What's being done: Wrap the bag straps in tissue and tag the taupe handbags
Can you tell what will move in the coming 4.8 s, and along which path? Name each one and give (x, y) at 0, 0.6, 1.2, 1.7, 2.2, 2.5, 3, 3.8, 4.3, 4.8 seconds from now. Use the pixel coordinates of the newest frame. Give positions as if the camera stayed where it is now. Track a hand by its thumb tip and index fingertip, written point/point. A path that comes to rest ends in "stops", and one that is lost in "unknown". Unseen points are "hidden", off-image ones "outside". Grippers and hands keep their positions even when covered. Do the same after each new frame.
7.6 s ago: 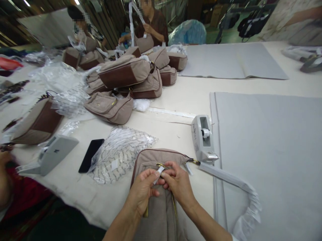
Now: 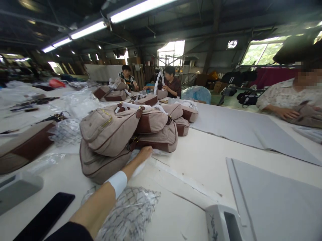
translucent white plastic bag: (148, 155) (143, 166) hidden hidden hidden hidden hidden hidden hidden hidden
left hand: (156, 148)/(154, 152) (133, 149)/(136, 153) unknown

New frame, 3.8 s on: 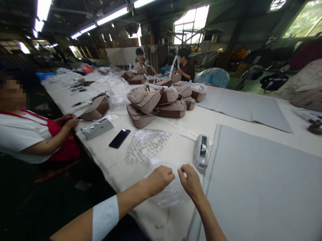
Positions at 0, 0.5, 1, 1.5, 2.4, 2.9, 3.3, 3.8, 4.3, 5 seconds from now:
translucent white plastic bag: (169, 184) (163, 168) (160, 162) (159, 167) stops
clear lattice-patterned plastic bag: (146, 145) (146, 145) (146, 145) (148, 140) (148, 136) (152, 137) (156, 132) (148, 133) (145, 138) (145, 139)
handful of white tissue pieces: hidden hidden hidden hidden hidden hidden (154, 129) (159, 135) (156, 137) (165, 162)
left hand: (168, 182)/(171, 179) (157, 190)/(166, 165) (155, 158)/(158, 152) (132, 137)/(135, 136) (138, 128)/(140, 127) (143, 131)/(145, 131) (145, 126)/(149, 126) (134, 127)/(138, 127) (131, 134)/(133, 135) (124, 140)/(129, 142)
right hand: (180, 170)/(181, 174) (165, 166)/(163, 160) (181, 179)/(171, 164) (150, 143)/(149, 143) unknown

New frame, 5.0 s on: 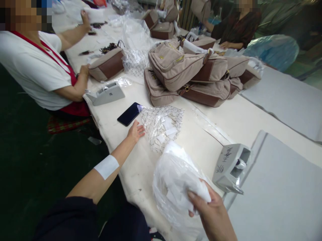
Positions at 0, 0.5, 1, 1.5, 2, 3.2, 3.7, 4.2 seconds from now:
handful of white tissue pieces: (195, 187) (177, 186) (169, 178) hidden hidden hidden hidden hidden
small bunch of white tissue pieces: (169, 129) (169, 129) (169, 129) (169, 129) (169, 129) (177, 129) hidden hidden
left hand: (136, 120)/(141, 122) (129, 139)/(130, 136) (148, 143)/(150, 135) (151, 133)/(154, 127) (150, 133)/(153, 128) (150, 133)/(153, 128) (151, 133)/(153, 128) (149, 132)/(150, 126)
right hand: (188, 191)/(187, 184) (180, 199)/(177, 188) (182, 168)/(178, 166) (163, 127)/(164, 128) (173, 121)/(171, 120) (176, 129)/(179, 134) (170, 185)/(169, 177) (172, 156)/(166, 153)

